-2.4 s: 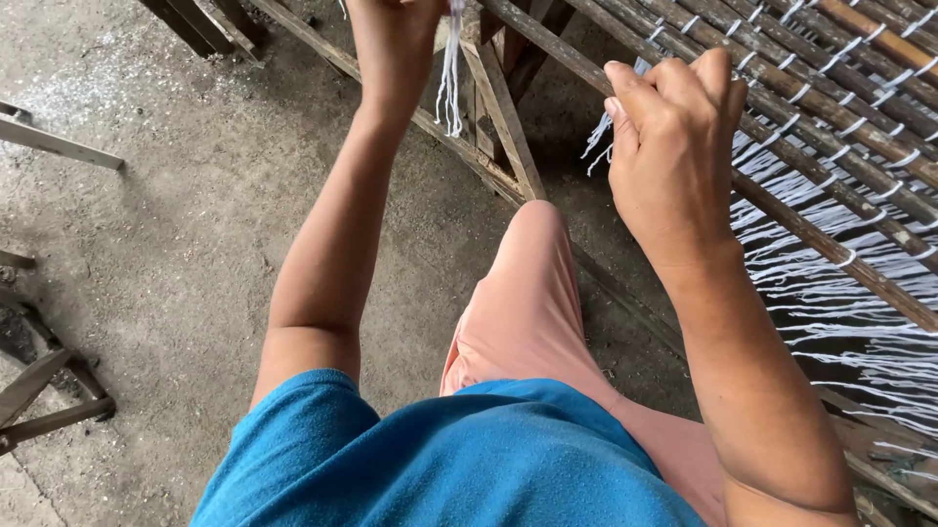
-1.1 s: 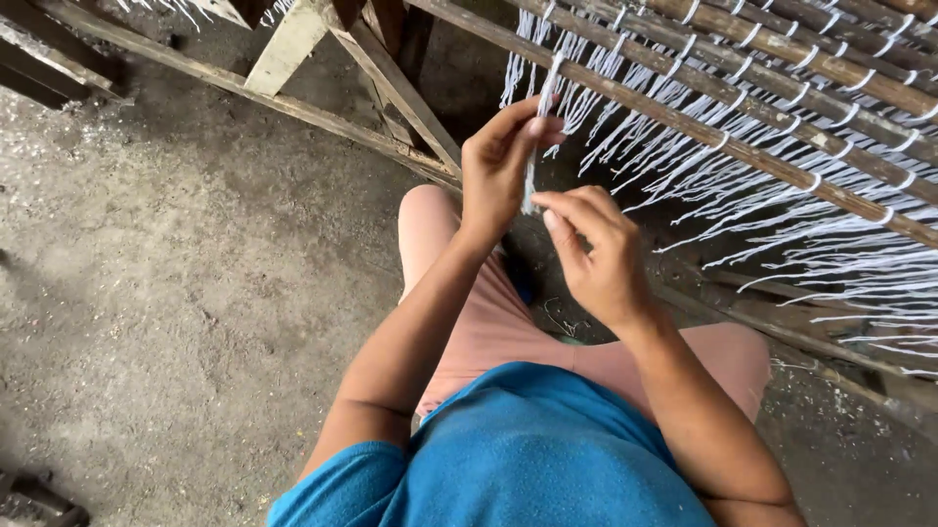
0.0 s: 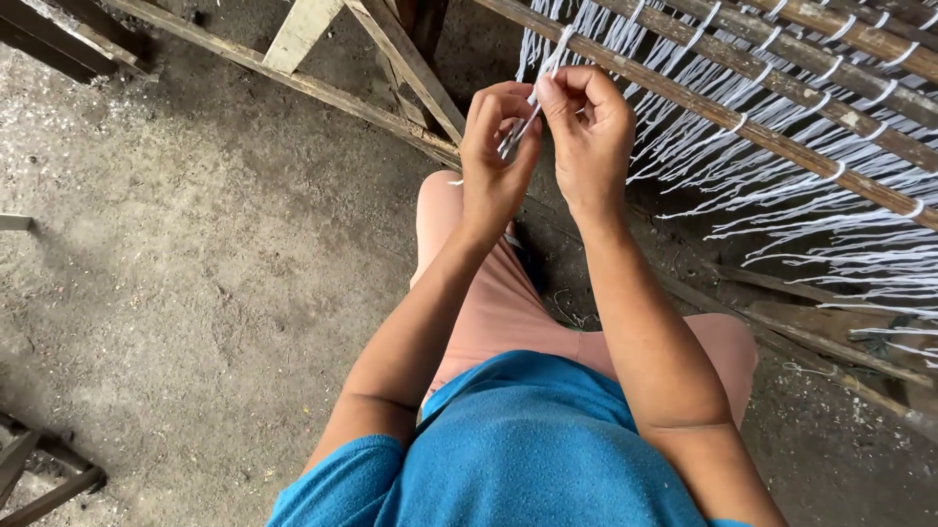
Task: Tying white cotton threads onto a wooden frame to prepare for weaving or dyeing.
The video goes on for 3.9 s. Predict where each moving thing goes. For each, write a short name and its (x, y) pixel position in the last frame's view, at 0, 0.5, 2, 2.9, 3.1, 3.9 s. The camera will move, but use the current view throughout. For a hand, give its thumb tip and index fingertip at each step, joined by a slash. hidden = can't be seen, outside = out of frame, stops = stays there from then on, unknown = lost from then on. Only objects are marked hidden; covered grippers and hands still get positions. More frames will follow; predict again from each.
thin bundle of white threads: (535, 100) (550, 64) (537, 61) (534, 58) (508, 33) (489, 26)
left hand: (538, 121)/(531, 114) (534, 84)/(549, 81) (531, 73)/(532, 80) (513, 73)/(514, 88) (491, 46)/(491, 66) (484, 41)/(481, 61)
right hand: (540, 83)/(541, 83) (596, 84)/(586, 82) (647, 105)/(590, 97) (528, 85)/(515, 72) (522, 83)/(506, 84) (541, 87)/(520, 88)

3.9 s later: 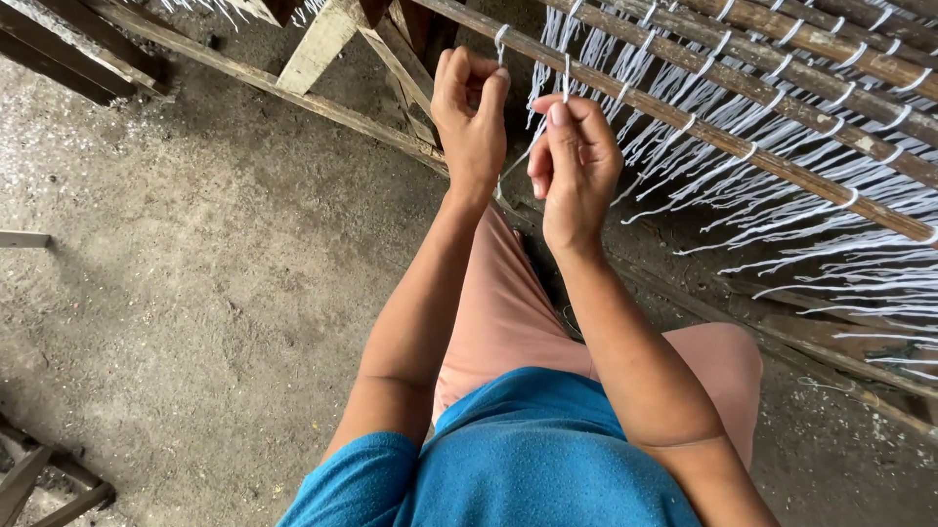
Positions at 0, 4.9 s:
plain brown wooden rod: (733, 145) outside
left hand: (496, 70)/(494, 89) (711, 97)/outside

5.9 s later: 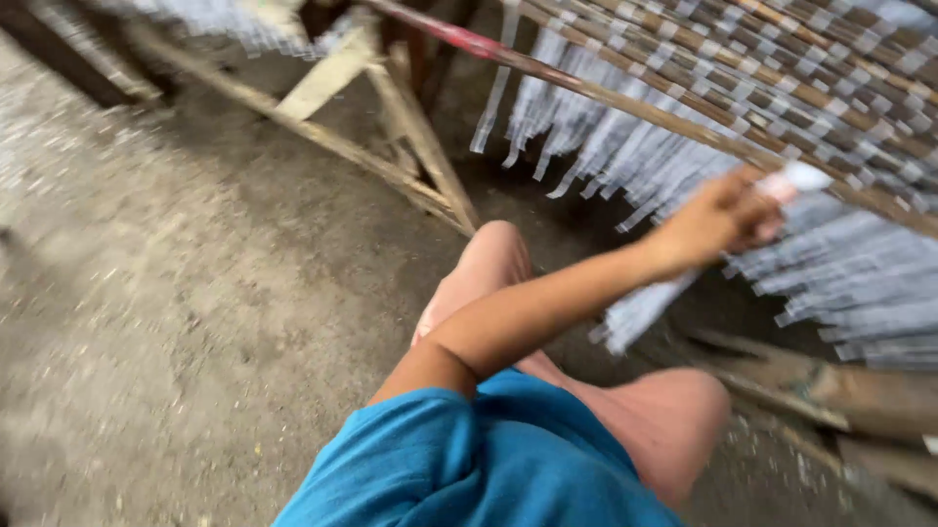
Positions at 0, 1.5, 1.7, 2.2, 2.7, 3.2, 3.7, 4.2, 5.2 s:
wooden rod with red-painted end: (660, 117) (662, 167) stops
thick bundle of white threads: (689, 271) (666, 203) (664, 202) (666, 197) (647, 195) (643, 198) (664, 194) (662, 196) (646, 193)
left hand: (779, 193)/(771, 220) (666, 207)/(673, 210) (669, 205)/(675, 208) (665, 209)/(670, 207) (655, 201)/(660, 196) (652, 202)/(654, 203) (668, 199)/(664, 205) (669, 199)/(669, 206) (656, 201)/(649, 211)
right hand: outside/(913, 194) (710, 206)/(707, 206) (703, 204)/(702, 202) (714, 212)/(689, 210) outside outside (686, 280)/(678, 281) (690, 204)/(684, 207) (833, 274)/(799, 269)

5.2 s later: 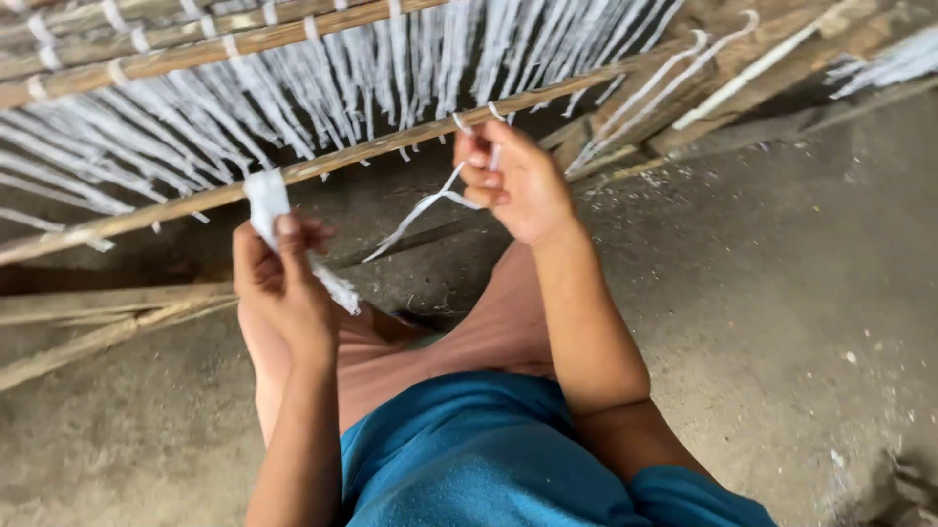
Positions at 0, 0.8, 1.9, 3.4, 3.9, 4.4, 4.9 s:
thick bundle of white threads: (273, 220) (282, 215) (282, 211) (254, 209) (256, 218) (282, 200) (261, 210)
left hand: (288, 219)/(300, 227) (294, 217)/(304, 218) (287, 229)/(304, 226) (267, 217)/(284, 213) (275, 224)/(288, 219) (281, 224)/(287, 214) (275, 233)/(274, 214)
right hand: (491, 126)/(467, 143) (535, 155)/(514, 172) (345, 181)/(340, 167) (521, 104)/(515, 112) (473, 175)/(459, 196) (319, 215)/(307, 210) (305, 187)/(301, 176)

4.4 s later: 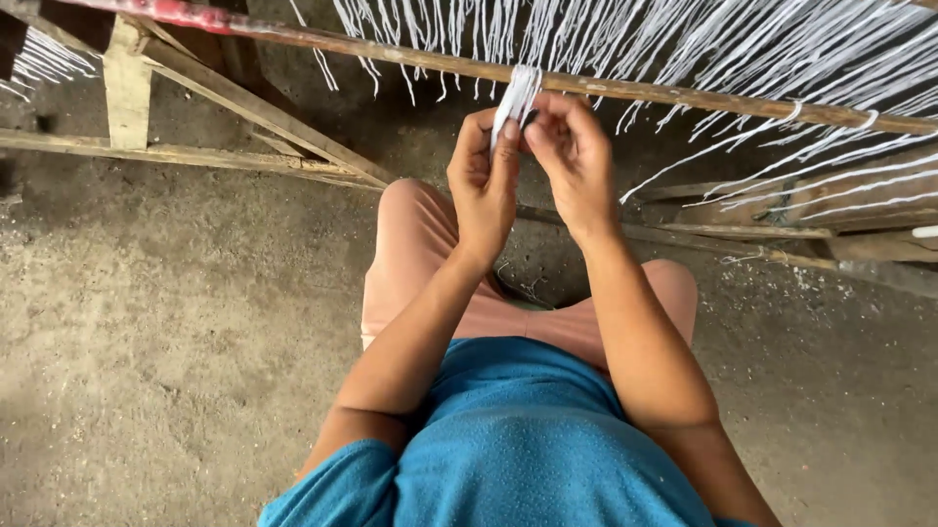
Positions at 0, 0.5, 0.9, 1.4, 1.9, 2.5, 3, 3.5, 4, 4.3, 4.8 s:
thick bundle of white threads: (513, 105) (503, 103) (497, 111) (499, 110) (513, 98) (455, 83) (422, 61) (430, 75) (432, 81) (430, 77) (371, 65)
left hand: (507, 125)/(516, 119) (502, 129)/(508, 112) (504, 124)/(510, 114) (503, 125)/(509, 118) (498, 118)/(509, 108) (444, 110)/(455, 113) (415, 83)/(428, 82) (426, 96)/(437, 99) (420, 105)/(429, 94) (407, 99)/(416, 101) (359, 95)/(375, 100)
right hand: (527, 136)/(519, 127) (544, 102)/(546, 91) (674, 111)/(621, 120) (564, 183)/(558, 190) (528, 106)/(528, 95) (480, 87)/(481, 76) (530, 87)/(527, 80) (579, 86)/(513, 102) (483, 233)/(489, 237) (440, 97)/(437, 94) (389, 89)/(389, 72)

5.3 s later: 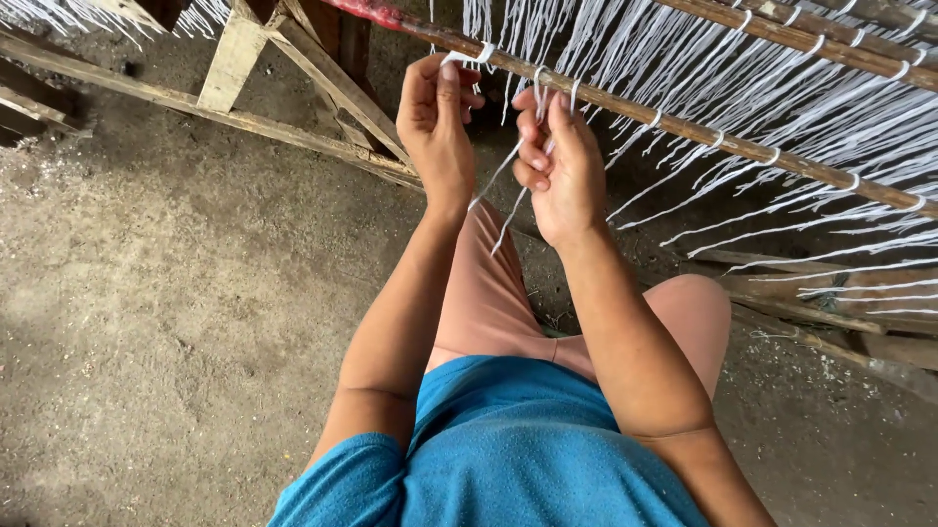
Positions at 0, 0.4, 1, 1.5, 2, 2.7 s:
thick bundle of white threads: (463, 59) (474, 70) (471, 87) (470, 91) (466, 104) (419, 45)
left hand: (451, 71)/(463, 70) (468, 91)/(479, 93) (453, 110)/(463, 113) (446, 118)/(450, 124) (453, 138)/(451, 143) (359, 58)/(368, 63)
right hand: (553, 104)/(524, 105) (586, 101)/(527, 100) (492, 236)/(507, 251) (472, 99)/(475, 116) (484, 103)/(482, 114) (492, 122)/(470, 129)

